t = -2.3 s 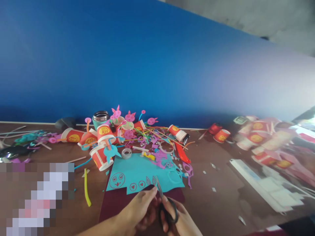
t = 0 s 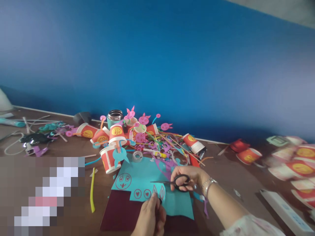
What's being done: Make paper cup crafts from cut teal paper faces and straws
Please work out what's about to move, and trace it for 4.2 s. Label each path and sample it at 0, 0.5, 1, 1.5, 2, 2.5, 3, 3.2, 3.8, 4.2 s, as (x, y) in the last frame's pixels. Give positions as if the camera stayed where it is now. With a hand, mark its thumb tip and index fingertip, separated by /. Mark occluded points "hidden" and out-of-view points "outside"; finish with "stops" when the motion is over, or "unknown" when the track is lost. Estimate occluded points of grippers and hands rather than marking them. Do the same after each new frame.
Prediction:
black-handled scissors: (174, 182) (170, 177) (169, 178) (171, 179) (160, 178) (158, 175) (172, 166) (172, 168) (174, 171) (173, 172)
large teal paper sheet with a drawn face: (152, 182) (155, 184) (158, 180) (158, 178) (166, 190) (169, 190) stops
teal paper strip with drawn hearts and ears: (148, 193) (148, 192) (149, 190) (151, 190) (151, 193) (153, 195) (150, 165) (147, 163) (157, 162) (162, 166)
left hand: (158, 188)/(158, 208) (157, 187)/(156, 206) (145, 183)/(149, 207) (148, 182)/(150, 208) (149, 185)/(147, 200) (149, 183)/(146, 198) (154, 166)/(153, 179) (157, 164)/(154, 176) (158, 160)/(161, 162) (165, 164)/(161, 166)
right hand: (177, 185)/(174, 190) (174, 180)/(169, 184) (171, 183)/(166, 184) (166, 185)/(163, 188) (163, 184)/(157, 182) (164, 180)/(156, 181) (162, 169)/(166, 162) (163, 169)/(166, 164) (166, 166)/(167, 170) (166, 170)/(170, 173)

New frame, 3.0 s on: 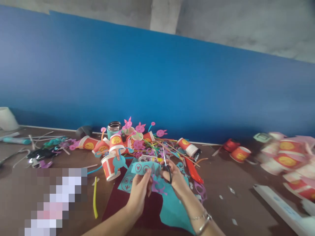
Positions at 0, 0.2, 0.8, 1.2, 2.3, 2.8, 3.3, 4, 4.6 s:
black-handled scissors: (166, 168) (167, 170) (169, 172) (169, 174) (165, 177) (165, 175) stops
teal paper strip with drawn hearts and ears: (147, 168) (144, 167) (153, 165) (158, 168) (155, 164) (156, 164) (155, 164) (154, 163) (152, 165)
left hand: (150, 168)/(150, 181) (153, 167)/(151, 178) (154, 163)/(157, 165) (160, 166)/(158, 169) (156, 162)/(154, 168) (156, 162)/(153, 167) (156, 161)/(152, 167) stops
right hand: (158, 171)/(161, 165) (158, 171)/(162, 167) (162, 169)/(163, 173) (162, 172)/(166, 175) (157, 173)/(158, 176) (159, 172)/(157, 173) (158, 171)/(161, 177) stops

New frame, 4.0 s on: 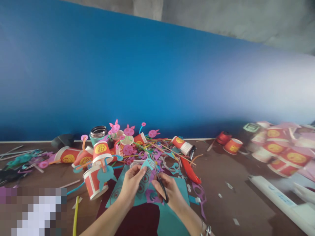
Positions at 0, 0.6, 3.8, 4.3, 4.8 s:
black-handled scissors: (160, 184) (160, 181) (157, 182) (158, 182) (163, 177)
teal paper strip with drawn hearts and ears: (146, 170) (144, 173) (136, 174) (135, 172) (142, 174)
left hand: (148, 167)/(145, 173) (148, 166)/(144, 173) (149, 173)/(150, 171) (148, 172)/(149, 174) (156, 183)/(160, 184)

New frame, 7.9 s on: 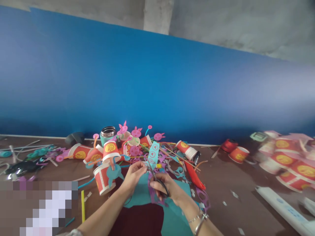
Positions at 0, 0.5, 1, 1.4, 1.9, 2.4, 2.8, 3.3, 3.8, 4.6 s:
black-handled scissors: (156, 180) (156, 181) (157, 182) (159, 183) (161, 184) (162, 185) (162, 187) (165, 189) (170, 172) (166, 175)
teal paper strip with drawn hearts and ears: (154, 155) (155, 157) (157, 159) (158, 160) (161, 164) (163, 171) (164, 177) (166, 180) (162, 166) (144, 163)
left hand: (149, 166)/(146, 170) (151, 168)/(148, 173) (151, 170)/(148, 174) (152, 172)/(148, 175) (152, 175)/(147, 176) (151, 178)/(147, 176) (150, 182)/(150, 180) (149, 186)/(151, 183) (153, 181)/(149, 180) (151, 166)/(151, 174)
right hand: (150, 184)/(152, 187) (150, 185)/(152, 188) (151, 185)/(153, 188) (153, 186)/(154, 190) (156, 189)/(158, 192) (157, 192)/(159, 195) (159, 195)/(159, 196) (164, 199)/(164, 201) (162, 171)/(167, 171) (158, 175)/(157, 171)

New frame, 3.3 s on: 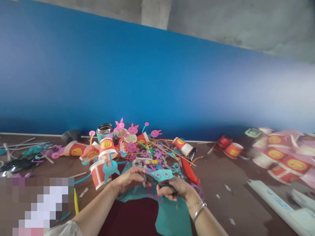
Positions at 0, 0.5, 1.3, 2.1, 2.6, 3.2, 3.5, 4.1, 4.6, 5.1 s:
black-handled scissors: (160, 184) (166, 168) (161, 170) (155, 175) stops
teal paper strip with drawn hearts and ears: (161, 175) (158, 162) (140, 159) (143, 161) (143, 162) (144, 161) (143, 161) (143, 161) (142, 162) (141, 163)
left hand: (145, 181)/(147, 178) (148, 176)/(145, 175) (147, 162)/(147, 169) (147, 162)/(150, 168) (148, 163)/(151, 168) (148, 163)/(152, 169) (148, 163)/(151, 167) (146, 162)/(149, 165) (149, 163)/(148, 166) (148, 163)/(148, 166)
right hand: (159, 193)/(160, 195) (158, 167)/(162, 166) (154, 170)/(153, 166) (148, 174)/(148, 176) (149, 173)/(149, 176) (149, 173)/(148, 176) (149, 172)/(150, 177) (148, 173)/(150, 178) stops

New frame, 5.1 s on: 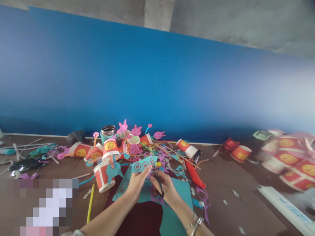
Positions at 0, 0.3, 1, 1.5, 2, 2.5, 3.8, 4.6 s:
black-handled scissors: (157, 177) (157, 177) (157, 177) (157, 176) (160, 175) (165, 176) (157, 180) (157, 180)
teal paper strip with drawn hearts and ears: (144, 165) (145, 166) (145, 166) (143, 165) (141, 165) (158, 163) (154, 157) (154, 157)
left hand: (152, 166)/(152, 168) (153, 167)/(153, 169) (153, 167)/(153, 169) (152, 167)/(151, 168) (151, 168)/(149, 168) (155, 171)/(153, 174) (152, 166)/(149, 172) (151, 166)/(148, 172)
right hand: (150, 177)/(152, 182) (151, 177)/(153, 182) (150, 178)/(153, 183) (148, 178)/(151, 182) (152, 175)/(154, 179) (156, 173)/(160, 177) (149, 183)/(151, 183) (148, 183)/(152, 184)

